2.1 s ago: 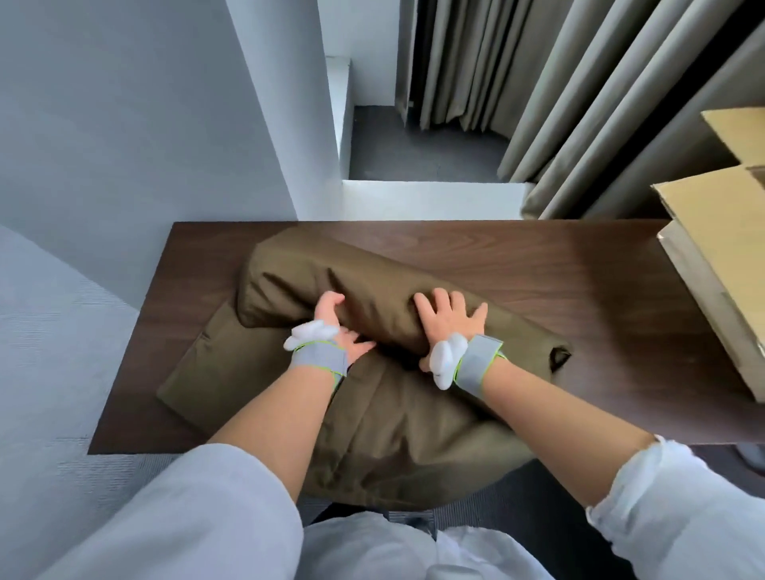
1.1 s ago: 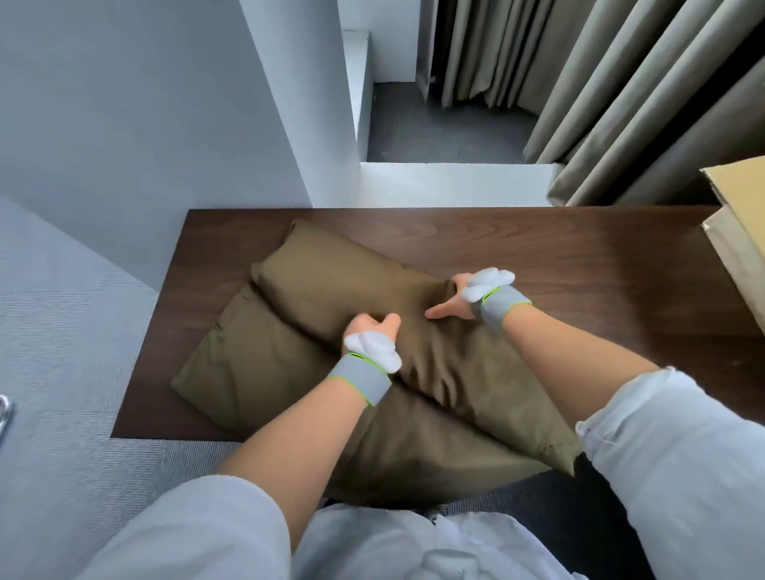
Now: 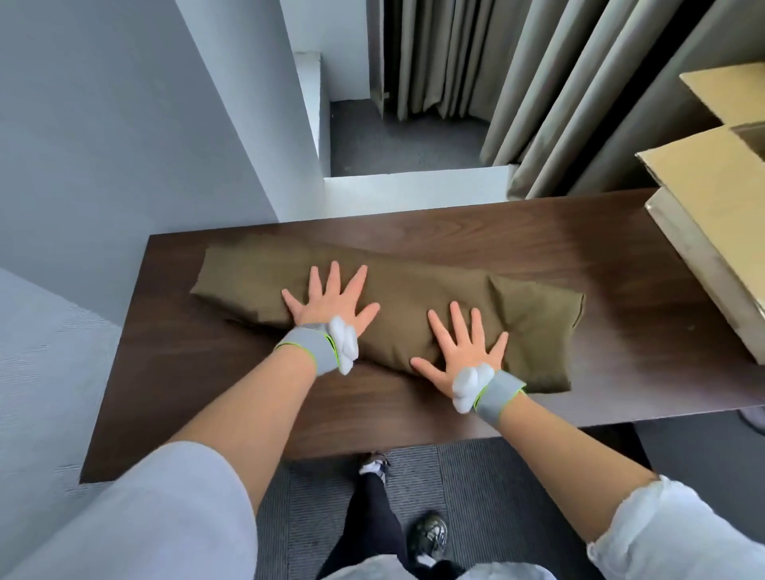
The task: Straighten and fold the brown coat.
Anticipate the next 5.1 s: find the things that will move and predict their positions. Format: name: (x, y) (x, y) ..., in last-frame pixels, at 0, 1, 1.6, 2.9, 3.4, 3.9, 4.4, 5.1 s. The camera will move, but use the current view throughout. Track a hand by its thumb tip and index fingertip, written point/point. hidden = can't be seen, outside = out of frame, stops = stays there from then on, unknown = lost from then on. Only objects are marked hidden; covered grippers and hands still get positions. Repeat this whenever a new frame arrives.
brown coat: (394, 313) (403, 305) (385, 311) (400, 321) (402, 262) (369, 302) (387, 301) (348, 326)
left hand: (373, 299)/(364, 262) (310, 292)/(302, 276) (371, 268)/(372, 233) (385, 305)/(371, 258) (397, 255)/(395, 238) (435, 342)/(426, 316) (472, 301)/(463, 266) (356, 223)/(365, 258)
right hand: (414, 353)/(430, 307) (356, 276)/(376, 258) (381, 276)/(394, 269) (430, 284)/(428, 286) (414, 301)/(411, 294) (491, 309)/(487, 310) (517, 290)/(517, 293) (421, 384)/(394, 336)

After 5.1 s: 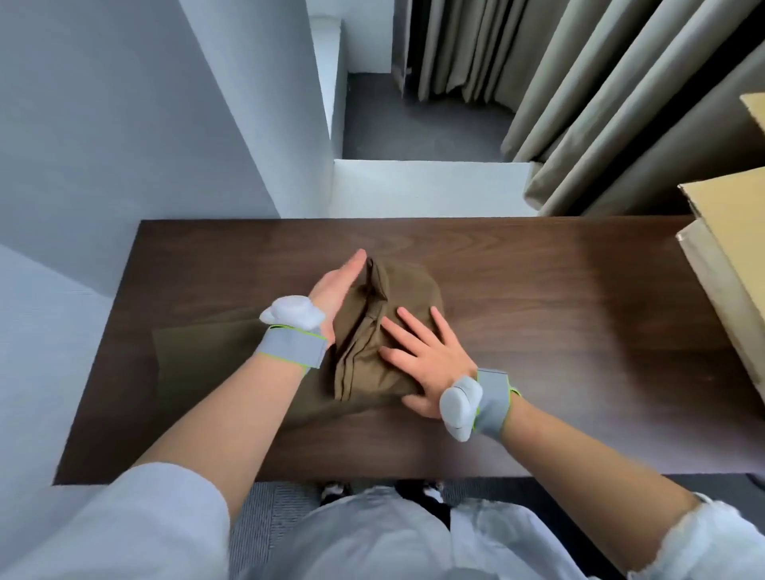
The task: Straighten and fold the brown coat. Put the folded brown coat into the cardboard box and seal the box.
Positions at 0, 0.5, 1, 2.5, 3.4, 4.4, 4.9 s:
brown coat: (347, 347) (314, 360) (282, 354) (319, 346) (344, 334) (546, 186) outside
left hand: (365, 243)/(371, 272) (330, 313)/(337, 288) (275, 349)/(280, 329) (346, 315)/(338, 330) (359, 337)/(351, 334) (518, 152)/(502, 167) outside
right hand: (417, 414)/(394, 359) (328, 352)/(348, 310) (278, 357)/(291, 304) (352, 289)/(355, 282) (366, 315)/(393, 329) (562, 185)/(582, 162) outside

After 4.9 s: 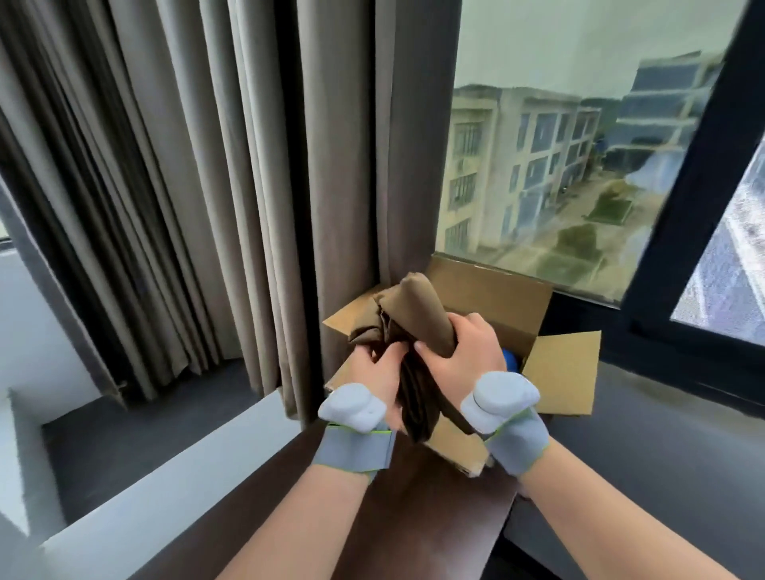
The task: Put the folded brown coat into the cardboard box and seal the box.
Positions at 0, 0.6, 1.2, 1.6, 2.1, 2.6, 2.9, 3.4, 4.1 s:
brown coat: (412, 341) (489, 277) (446, 326) (452, 336) (468, 335) (461, 346) (461, 352) (462, 349) (447, 361)
cardboard box: (478, 365) (478, 365) (478, 365) (478, 365) (478, 365) (478, 365) (478, 365) (478, 365) (439, 388)
left hand: (402, 337)/(393, 336) (441, 297)/(461, 296) (425, 341)/(432, 343) (421, 340)/(418, 366) (428, 343)/(405, 310) (436, 340)/(421, 331) (437, 344)/(419, 338) (425, 349)/(410, 336) (364, 395)/(320, 406)
right hand: (408, 339)/(422, 325) (448, 300)/(444, 305) (421, 330)/(426, 314) (429, 342)/(433, 317) (451, 320)/(446, 313) (447, 350)/(444, 353) (442, 351)/(439, 329) (428, 366)/(429, 334) (415, 379)/(399, 347)

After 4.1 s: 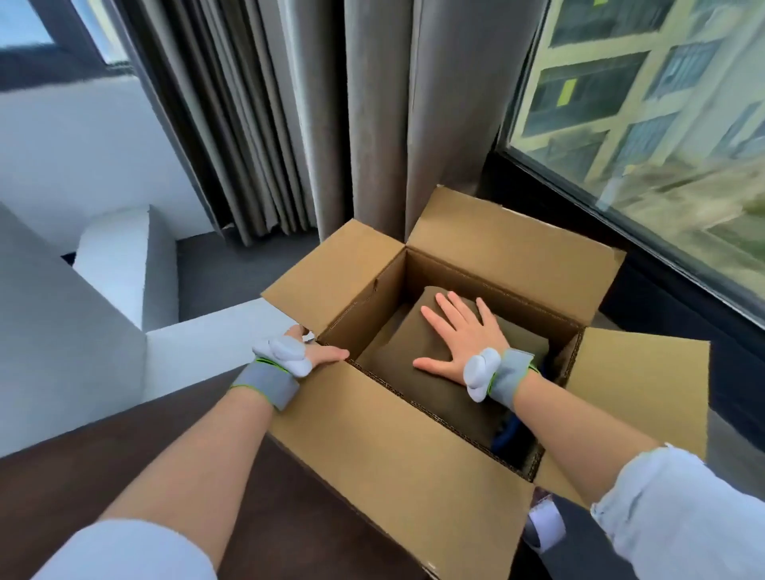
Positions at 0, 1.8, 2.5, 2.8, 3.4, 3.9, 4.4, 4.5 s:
brown coat: (454, 365) (385, 344) stops
cardboard box: (442, 383) (421, 399) (394, 424) (397, 410) (399, 402) (393, 396) (391, 378) (390, 373)
right hand: (412, 360)/(425, 302) (549, 348)/(603, 325) (392, 472)/(436, 458) (445, 392)/(434, 382) (405, 349)/(451, 365) (419, 305)/(436, 332) (390, 346)/(393, 309) (390, 342)/(392, 306)

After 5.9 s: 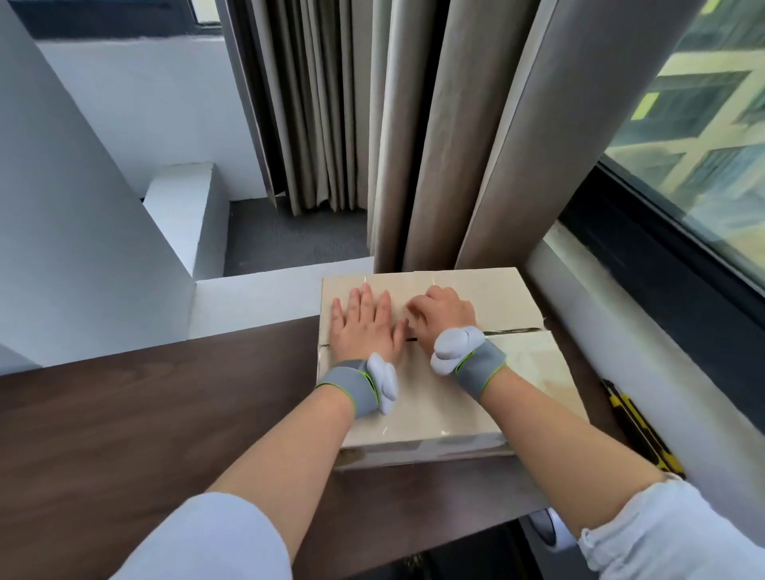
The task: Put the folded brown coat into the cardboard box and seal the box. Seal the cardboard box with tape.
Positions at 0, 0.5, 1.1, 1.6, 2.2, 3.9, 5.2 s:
cardboard box: (436, 365) (421, 371) (308, 412) (296, 424) (306, 429) stops
roll of clear tape: (551, 529) (551, 529) (551, 529) (551, 529) (551, 529) (601, 562) (532, 380)
left hand: (396, 312)/(383, 281) (386, 325)/(369, 290) (282, 389)/(239, 355) (402, 404)/(404, 370) (616, 537)/(610, 534) (572, 500)/(576, 506) (510, 353)/(529, 369)
right hand: (412, 311)/(410, 307) (424, 319)/(439, 286) (312, 349)/(319, 328) (418, 376)/(419, 354) (651, 538)/(646, 516) (630, 530)/(625, 553) (555, 438)/(574, 382)

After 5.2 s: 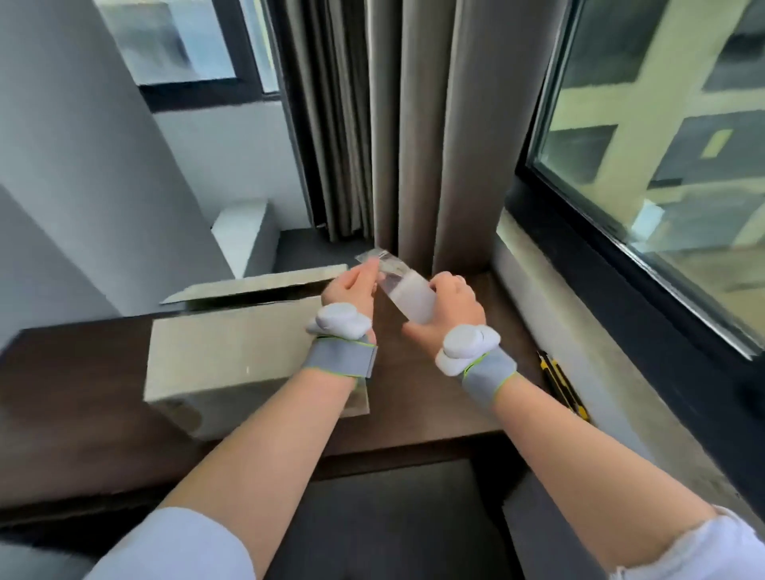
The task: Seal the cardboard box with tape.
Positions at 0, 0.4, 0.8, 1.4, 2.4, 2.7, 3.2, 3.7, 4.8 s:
roll of clear tape: (416, 299) (236, 273) (262, 289) (276, 320) (234, 315) (235, 312) (237, 312) (233, 311) (229, 321)
left hand: (379, 263)/(388, 271) (150, 242)/(151, 242) (186, 277)/(176, 238) (223, 270)/(230, 241) (154, 351)/(164, 324) (154, 358)/(158, 329) (152, 322)/(180, 332) (155, 324)/(149, 327) (173, 342)/(175, 345)
right hand: (412, 323)/(434, 294) (190, 285)/(229, 271) (191, 296)/(225, 293) (210, 279)/(242, 286) (168, 308)/(183, 285) (162, 304)/(172, 290) (158, 310)/(172, 288) (162, 314)/(168, 286) (186, 306)/(151, 280)

